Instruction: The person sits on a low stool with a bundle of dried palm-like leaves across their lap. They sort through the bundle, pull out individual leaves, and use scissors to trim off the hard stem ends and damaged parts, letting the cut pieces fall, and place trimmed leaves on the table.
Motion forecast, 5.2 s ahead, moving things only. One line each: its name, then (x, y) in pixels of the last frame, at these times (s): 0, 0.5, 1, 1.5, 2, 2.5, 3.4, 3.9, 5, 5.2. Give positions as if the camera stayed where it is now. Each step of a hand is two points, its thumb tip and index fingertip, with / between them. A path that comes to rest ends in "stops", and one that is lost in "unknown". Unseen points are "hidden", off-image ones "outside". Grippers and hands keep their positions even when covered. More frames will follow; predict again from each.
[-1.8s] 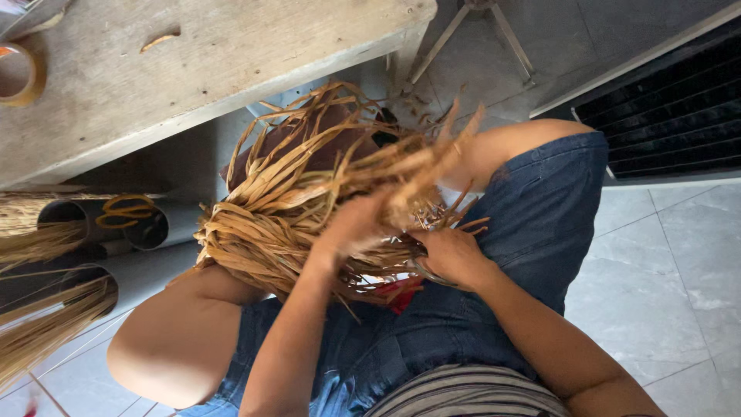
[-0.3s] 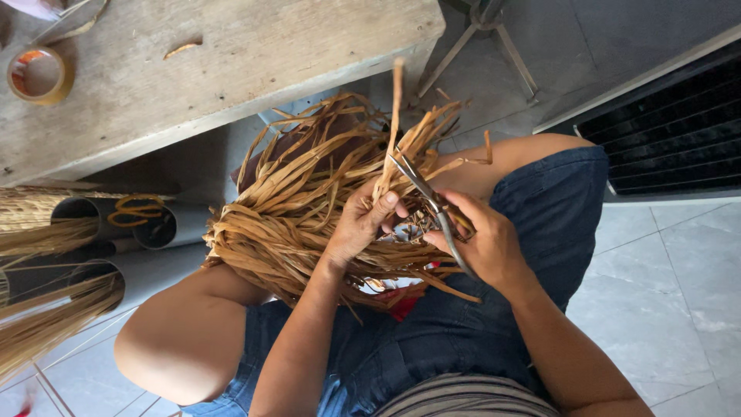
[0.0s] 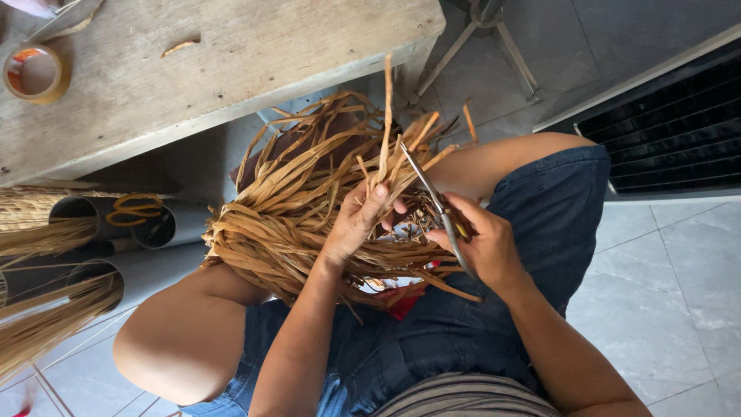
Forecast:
large metal scissors: (442, 211) (436, 219) (432, 225) (503, 208) (468, 233) (471, 215) (510, 189) (463, 200) (450, 251) (444, 247)
left hand: (382, 188)/(402, 184) (395, 192)/(405, 193) (399, 196)/(405, 196) (379, 208)/(382, 172) (335, 186)/(351, 170) (343, 204)/(364, 184) (371, 222)/(394, 211) (390, 234)/(403, 231) (336, 202)/(356, 189) (342, 209)/(360, 200)
right hand: (430, 237)/(445, 195) (430, 253)/(442, 205) (428, 251)/(439, 209) (484, 222)/(484, 194) (455, 257)/(449, 220) (463, 238)/(450, 208) (492, 211)/(490, 177) (453, 237)/(449, 187) (463, 275)/(432, 258) (454, 265)/(420, 252)

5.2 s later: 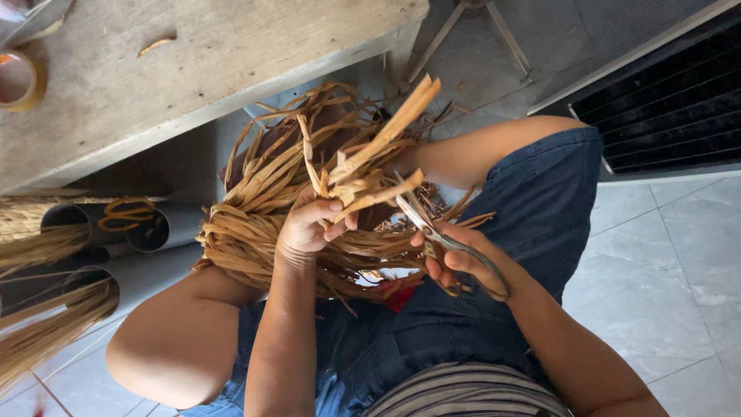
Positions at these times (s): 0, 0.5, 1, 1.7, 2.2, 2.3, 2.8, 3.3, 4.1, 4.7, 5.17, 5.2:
large metal scissors: (438, 237) (433, 215) (476, 194) (414, 231) (419, 223) (437, 210) (420, 234) (553, 194) (424, 233) (432, 205) (396, 200) (393, 198)
left hand: (334, 204)/(351, 194) (336, 199)/(360, 188) (355, 186)/(356, 174) (347, 171)/(359, 173) (356, 177)/(357, 169) (343, 173)/(346, 165) (320, 181)/(335, 163) (424, 221)/(424, 196) (351, 198)/(328, 157) (328, 172)/(325, 163) (333, 173)/(333, 161) (334, 174)/(333, 159)
right hand: (447, 256)/(415, 243) (449, 220)/(414, 217) (468, 206)/(455, 192) (400, 254)/(399, 219) (404, 248)/(403, 217) (429, 226)/(423, 205) (434, 230)/(406, 241) (518, 219)/(525, 185) (412, 244)/(416, 207) (420, 220)/(431, 182) (388, 228)/(399, 180) (387, 225)/(397, 178)

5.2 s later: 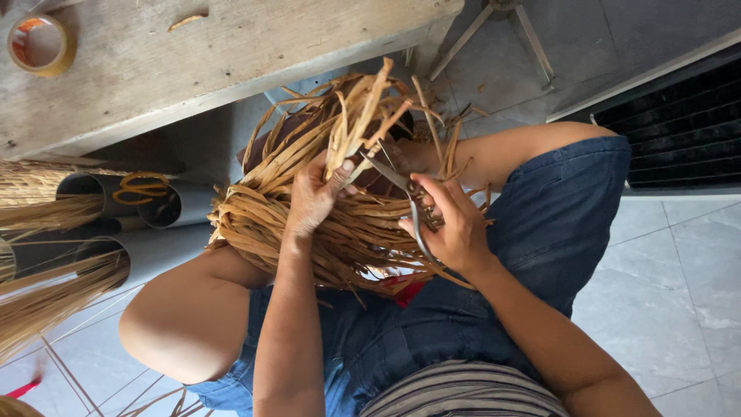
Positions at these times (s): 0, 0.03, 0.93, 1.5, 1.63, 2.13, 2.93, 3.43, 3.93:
large metal scissors: (412, 196) (410, 193) (411, 205) (412, 209) (413, 206) (400, 234) (435, 202) (437, 208) (420, 209)
left hand: (351, 164)/(351, 152) (352, 166)/(351, 151) (342, 167)/(344, 173) (350, 172)/(347, 168) (356, 178)/(353, 171) (331, 157)/(336, 157) (326, 162)/(342, 162) (331, 174)/(336, 170) (314, 174)/(327, 183)
right hand: (402, 223)/(417, 176) (400, 221)/(416, 174) (401, 230)/(407, 186) (400, 235)/(410, 190) (401, 233)/(412, 188) (400, 262)/(405, 220) (420, 225)/(427, 188) (422, 239)/(429, 195) (407, 238)/(414, 189)

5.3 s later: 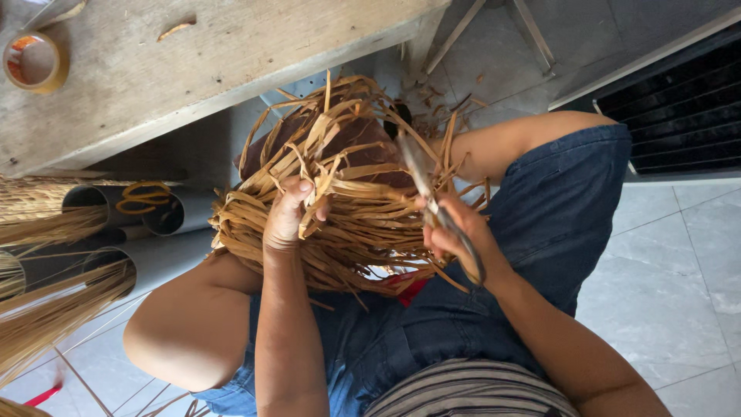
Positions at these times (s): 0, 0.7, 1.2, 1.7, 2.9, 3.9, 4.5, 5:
large metal scissors: (433, 206) (459, 191) (419, 255) (420, 223) (429, 192) (485, 145) (412, 188) (417, 210)
left hand: (304, 181)/(324, 193) (281, 178)/(310, 169) (277, 174)/(313, 174) (287, 172)/(321, 175) (291, 190)/(318, 183) (347, 197)/(346, 213) (409, 207)/(400, 187) (350, 152)/(325, 123)
right hand: (431, 229)/(416, 203) (457, 196)/(437, 181) (420, 291)/(405, 247) (410, 248)/(407, 216) (435, 196)/(412, 192) (465, 161)/(471, 133) (414, 202)/(414, 168) (420, 221)/(413, 188)

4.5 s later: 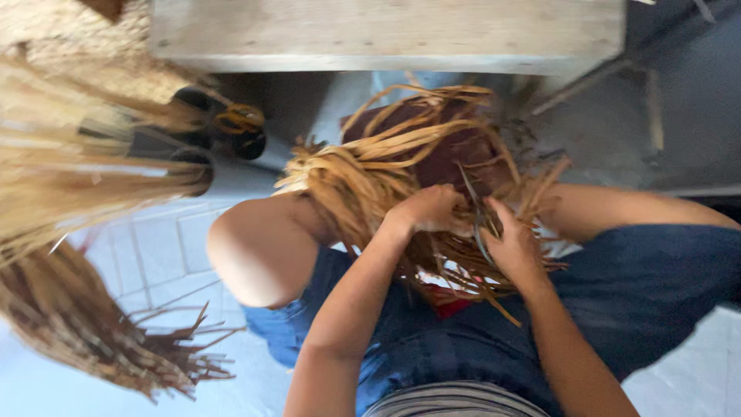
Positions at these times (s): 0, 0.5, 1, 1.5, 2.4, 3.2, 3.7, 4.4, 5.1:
large metal scissors: (478, 214) (472, 236) (464, 232) (496, 237) (519, 216) (554, 240) (621, 282) (576, 255) (551, 266)
bundle of dried tan leaves: (382, 197) (386, 195) (396, 202) (393, 203) (390, 207) (399, 209) (411, 211) (414, 216) (421, 214)
left hand: (471, 231)/(468, 208) (435, 157)/(426, 121) (444, 169)/(452, 167) (439, 157)/(449, 161) (432, 159)/(434, 165) (462, 201)/(475, 168) (466, 192)/(477, 161) (463, 230)/(489, 186) (470, 179)/(486, 157)
right hand: (475, 228)/(489, 196) (472, 248)/(477, 215) (465, 248)/(470, 215) (483, 266)/(495, 217) (494, 245)/(526, 205) (536, 254)/(552, 220) (597, 309)/(614, 262) (553, 268)/(569, 231) (523, 291)/(553, 243)

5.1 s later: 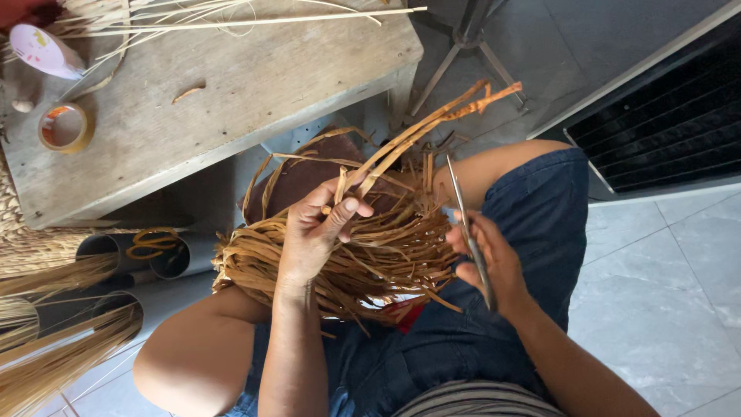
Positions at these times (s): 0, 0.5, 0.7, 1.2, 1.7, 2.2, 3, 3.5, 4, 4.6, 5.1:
large metal scissors: (469, 235) (476, 205) (479, 203) (504, 203) (408, 223) (409, 251) (408, 250) (441, 213) (450, 199) (475, 196) (411, 242)
left hand: (355, 201)/(361, 176) (371, 217)/(378, 198) (384, 223)/(389, 204) (395, 221)/(403, 207) (412, 248)/(413, 225) (290, 185)/(253, 154) (369, 175)/(374, 171) (344, 173)/(351, 158) (360, 195)/(370, 188) (374, 200)/(385, 197) (418, 273)/(409, 266)
right hand: (457, 268)/(463, 214) (464, 231)/(463, 183) (470, 231)/(468, 183) (489, 220)/(490, 183) (403, 235)/(403, 199) (411, 262)/(400, 231) (410, 259)/(398, 227) (429, 240)/(435, 195) (431, 226)/(440, 173) (459, 216)/(462, 182) (421, 258)/(408, 220)

